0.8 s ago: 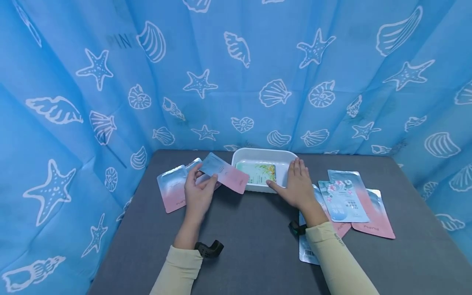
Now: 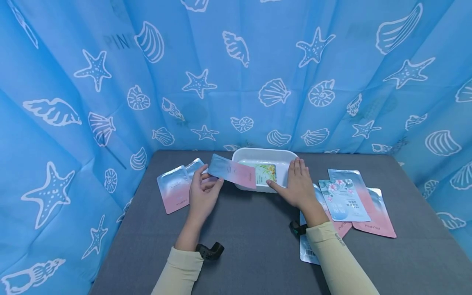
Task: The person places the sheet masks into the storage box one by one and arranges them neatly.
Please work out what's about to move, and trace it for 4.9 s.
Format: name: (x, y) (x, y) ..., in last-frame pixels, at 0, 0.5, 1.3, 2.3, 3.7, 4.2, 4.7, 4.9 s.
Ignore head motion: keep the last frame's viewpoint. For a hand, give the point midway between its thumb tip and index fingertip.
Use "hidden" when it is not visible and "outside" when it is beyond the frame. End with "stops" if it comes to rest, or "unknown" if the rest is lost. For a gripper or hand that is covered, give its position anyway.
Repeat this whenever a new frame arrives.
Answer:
pink and blue sheet mask packet: (232, 172) (245, 170) (260, 172) stops
left hand: (220, 171) (228, 175) (212, 172) (165, 183) (169, 182) stops

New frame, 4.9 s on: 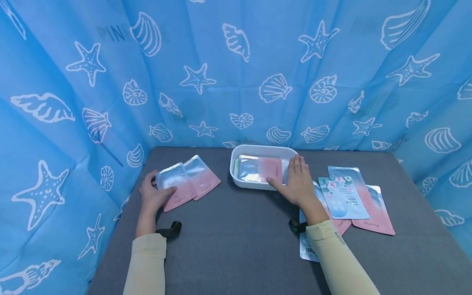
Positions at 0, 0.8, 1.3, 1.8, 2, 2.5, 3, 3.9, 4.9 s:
pink and blue sheet mask packet: (176, 186) (173, 188) (175, 188) (177, 188) (180, 187) (183, 183) (187, 176) (198, 172) (212, 174)
left hand: (169, 179) (166, 181) (168, 181) (174, 182) (177, 182) (181, 175) (183, 168) (195, 165) (208, 167)

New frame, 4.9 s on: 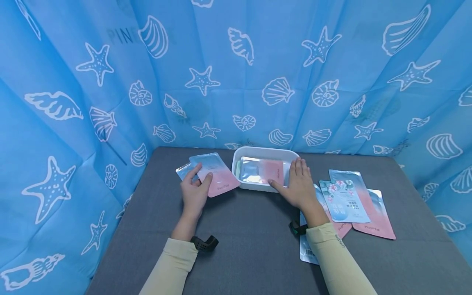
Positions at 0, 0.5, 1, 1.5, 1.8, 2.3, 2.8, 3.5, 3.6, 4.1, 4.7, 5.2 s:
pink and blue sheet mask packet: (215, 174) (216, 174) (217, 173) (220, 170) (221, 167) (227, 167) (235, 168) (242, 168) (242, 168) (256, 170) (264, 172) (264, 172)
left hand: (210, 168) (212, 168) (214, 168) (218, 170) (222, 170) (230, 174) (238, 179) (246, 185) (245, 184) (246, 185) (234, 178) (213, 173)

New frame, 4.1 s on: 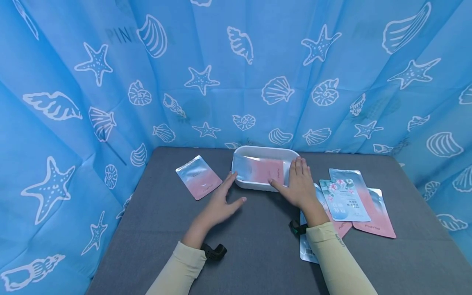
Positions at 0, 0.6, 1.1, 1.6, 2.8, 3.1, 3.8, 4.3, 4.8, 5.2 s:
left hand: (246, 185) (234, 178) (213, 173) (192, 171) (190, 171) (193, 172) (194, 176) (193, 173) (194, 168) (196, 164)

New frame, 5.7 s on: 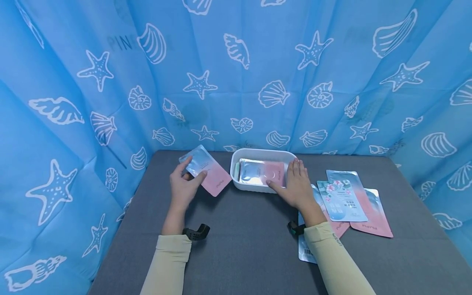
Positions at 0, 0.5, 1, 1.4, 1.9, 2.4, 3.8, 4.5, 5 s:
pink and blue sheet mask packet: (205, 170) (204, 168) (214, 170) (223, 171) (236, 168) (262, 172) stops
left hand: (203, 163) (201, 162) (211, 165) (218, 165) (222, 166) (223, 165) (234, 170) (249, 169) (255, 167)

